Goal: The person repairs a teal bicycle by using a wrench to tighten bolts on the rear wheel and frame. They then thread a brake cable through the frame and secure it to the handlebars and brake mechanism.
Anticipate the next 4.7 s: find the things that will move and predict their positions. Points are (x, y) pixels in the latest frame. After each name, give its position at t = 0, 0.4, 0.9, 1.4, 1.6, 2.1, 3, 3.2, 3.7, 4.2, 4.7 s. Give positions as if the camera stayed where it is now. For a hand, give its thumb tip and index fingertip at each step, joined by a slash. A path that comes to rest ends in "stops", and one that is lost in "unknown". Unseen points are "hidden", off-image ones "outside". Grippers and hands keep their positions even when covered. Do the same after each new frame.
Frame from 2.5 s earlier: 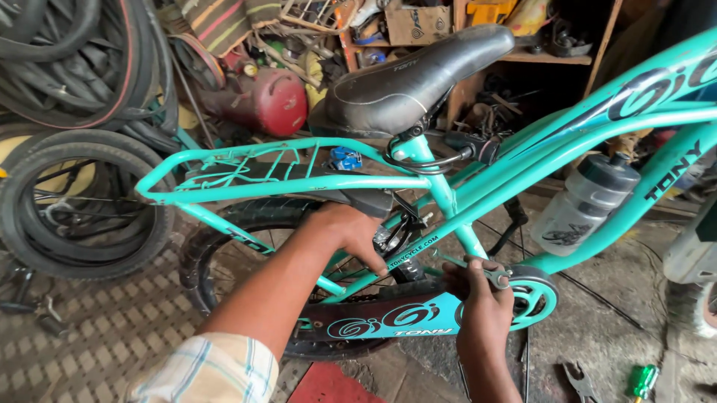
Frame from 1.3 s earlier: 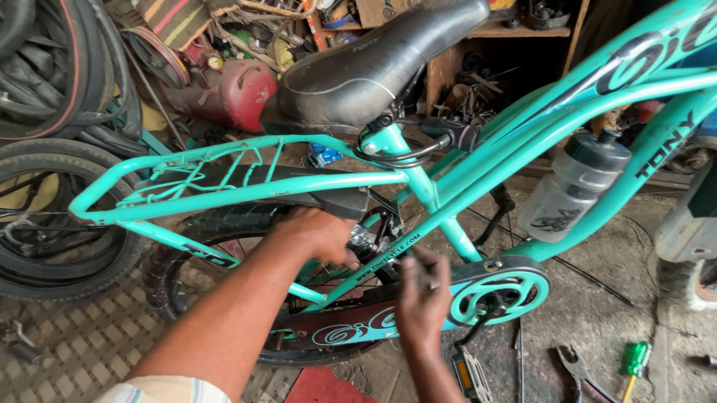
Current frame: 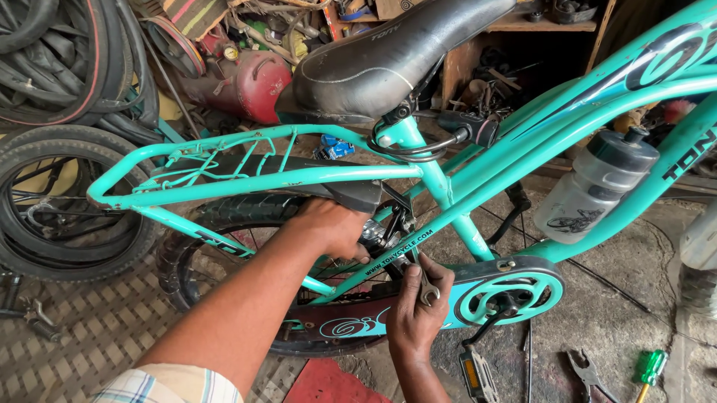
small steel wrench: (425, 283) (424, 275) (467, 247) (419, 277) (456, 259) (470, 257) (431, 268) (466, 234) (440, 264) (421, 275) (445, 261)
left hand: (363, 264)/(367, 206) (364, 264)/(362, 217) (362, 267)/(363, 217) (361, 267)/(359, 220) (362, 267)/(360, 220) (359, 270)/(360, 219) (360, 264)/(359, 220) (358, 265)/(362, 217) (360, 269)/(359, 223) stops
right hand: (414, 268)/(420, 261) (415, 259)/(419, 253) (460, 236)/(456, 242) (408, 264)/(416, 262) (440, 241)/(442, 243) (461, 242)/(455, 238) (433, 249)/(431, 244) (456, 227)/(470, 220) (437, 253)/(445, 254) (420, 260)/(421, 255) (438, 247)/(444, 242)

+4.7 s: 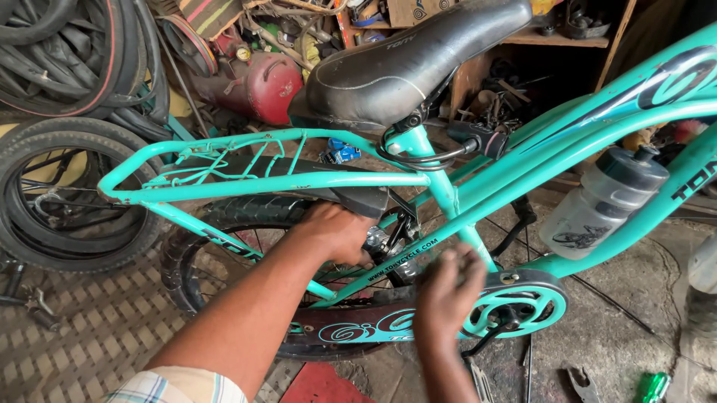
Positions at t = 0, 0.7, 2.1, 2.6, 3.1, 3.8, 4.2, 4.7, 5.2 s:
small steel wrench: (454, 265) (492, 256) (378, 276) (371, 341) (384, 254) (354, 266) (384, 279) (436, 274) (395, 278)
left hand: (366, 268)/(370, 224) (372, 260)/(357, 211) (352, 253)/(363, 249) (355, 250)/(367, 246) (354, 253)/(369, 250) (349, 253)/(364, 251) (356, 254)/(369, 252) (375, 255)/(369, 264) (362, 252)/(365, 266)
right hand: (447, 251)/(454, 247) (530, 271)/(506, 256) (377, 279)/(386, 274) (367, 311)/(369, 306) (395, 270)/(379, 262) (359, 272)/(361, 263) (392, 283)/(396, 279) (448, 287)/(452, 279) (406, 283)/(409, 277)

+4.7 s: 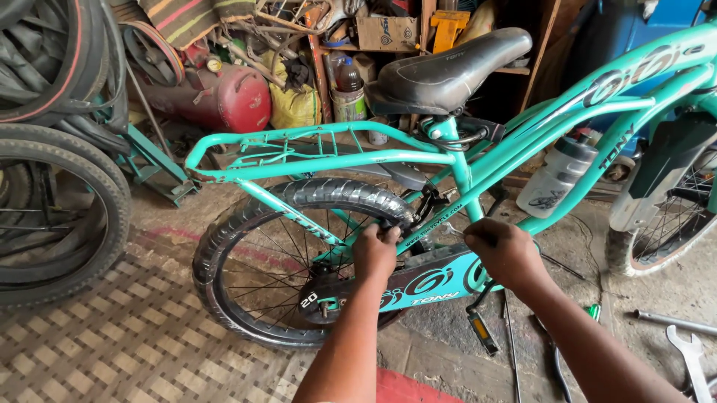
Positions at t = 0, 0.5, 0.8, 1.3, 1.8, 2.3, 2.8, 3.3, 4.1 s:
small steel wrench: (457, 232) (425, 239) (400, 239) (392, 235) (405, 246) (408, 225) (422, 239) (393, 224) (419, 233)
left hand: (397, 228)/(390, 237) (390, 225)/(388, 238) (387, 225)/(394, 239) (392, 226)/(396, 228) (388, 223)/(385, 219) (387, 227)/(391, 230) (388, 224)/(386, 226) (385, 219)/(387, 242) (385, 219)/(387, 244)
right hand: (469, 239)/(469, 234) (436, 241)/(435, 237) (400, 245)/(409, 234) (401, 240)/(404, 233) (420, 248)/(420, 246) (423, 223)/(409, 218) (428, 236)/(430, 237) (396, 220)/(387, 215) (423, 233)/(430, 229)

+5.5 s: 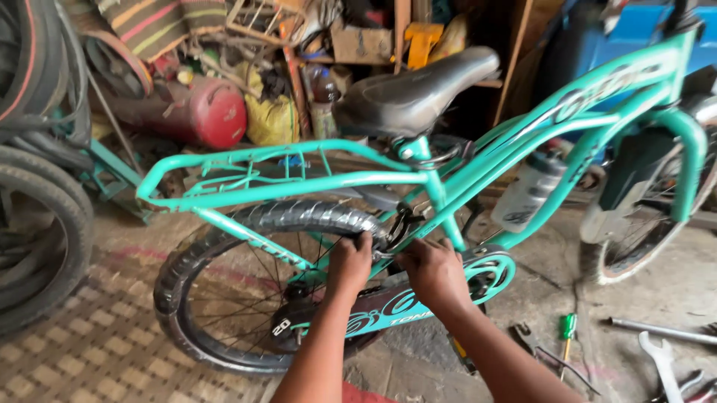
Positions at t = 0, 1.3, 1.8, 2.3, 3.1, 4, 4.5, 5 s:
teal bicycle: (443, 209) (443, 209) (443, 209) (443, 209) (443, 209) (443, 209) (443, 209) (479, 213)
small steel wrench: (390, 256) (402, 246) (390, 241) outside outside (524, 164) (524, 123) (566, 85)
small black brake pad: hidden hidden hidden outside hidden (337, 126) (361, 132) (141, 129)
left hand: (369, 231)/(364, 251) (377, 232)/(376, 254) (338, 237)/(340, 257) outside outside (327, 130)/(316, 116) (346, 144)/(334, 125) (147, 147)/(131, 137)
right hand: (401, 256)/(410, 258) (402, 248)/(414, 239) (391, 228)/(403, 221) outside outside (514, 182)/(493, 198) (507, 134)/(489, 126) (549, 85)/(556, 53)

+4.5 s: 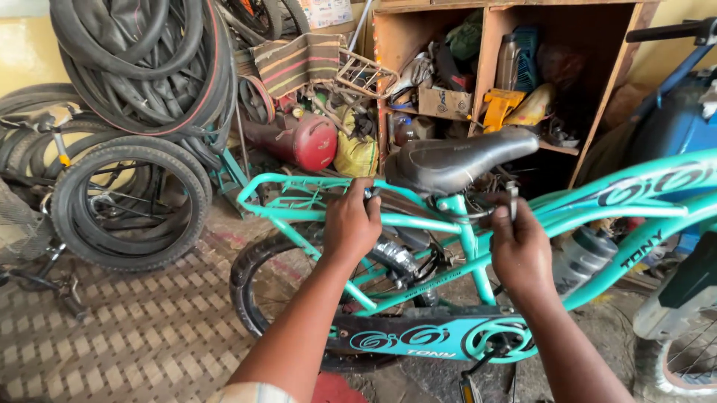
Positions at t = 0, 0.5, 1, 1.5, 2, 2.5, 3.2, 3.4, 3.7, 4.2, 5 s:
teal bicycle: (474, 260) (479, 274) (494, 298) (547, 322) (550, 350) (559, 376) (551, 389) (558, 376) (522, 366) (529, 371) (538, 371)
small steel wrench: (513, 204) (562, 179) (592, 221) (690, 284) outside outside outside (682, 371) (517, 266) (485, 272) (486, 276)
small black brake pad: (371, 193) (251, 170) (238, 193) (267, 194) (309, 219) (423, 287) (433, 286) (459, 289) (476, 281) (475, 275) (477, 271)
left hand: (377, 196)/(371, 181) (253, 177)/(246, 170) (241, 197)/(248, 198) (271, 194)/(269, 189) (311, 214)/(305, 210) (420, 288)/(417, 273) (430, 293)/(423, 284) (460, 301)/(451, 289) (477, 294)/(475, 284) (472, 289)/(470, 277) (475, 285)/(475, 275)
right hand: (496, 210)/(487, 201) (544, 177)/(559, 152) (611, 204)/(580, 171) (711, 297)/(676, 277) (714, 380)/(678, 361) outside outside (643, 373)/(622, 380) (505, 275)/(504, 278) (480, 281)/(486, 290) (480, 287)/(476, 282)

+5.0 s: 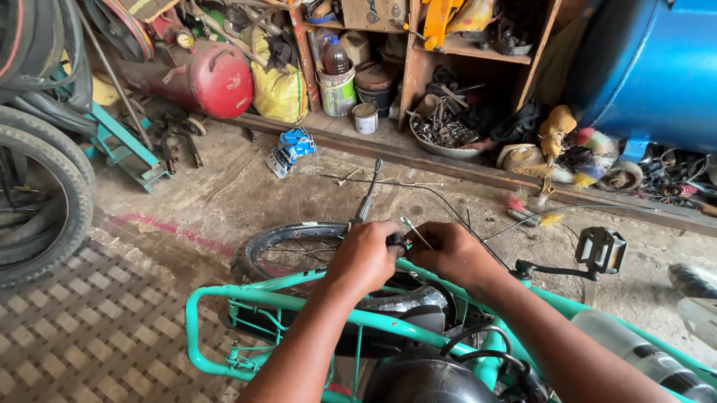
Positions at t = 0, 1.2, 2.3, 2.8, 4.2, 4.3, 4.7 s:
small steel wrench: (417, 233) (421, 225) (424, 222) (420, 228) (424, 232) (423, 229) (436, 213)
left hand: (402, 249)/(402, 236) (399, 246)/(409, 232) (407, 247)/(401, 238) (409, 246)/(402, 239) (416, 253)/(411, 244) (416, 251)/(406, 245) (381, 269)/(379, 259)
right hand: (410, 249)/(407, 242) (415, 243)/(411, 242) (419, 243)/(416, 235) (418, 249)/(417, 237) (419, 253)/(416, 243) (422, 250)/(419, 241) (427, 228)/(429, 218)

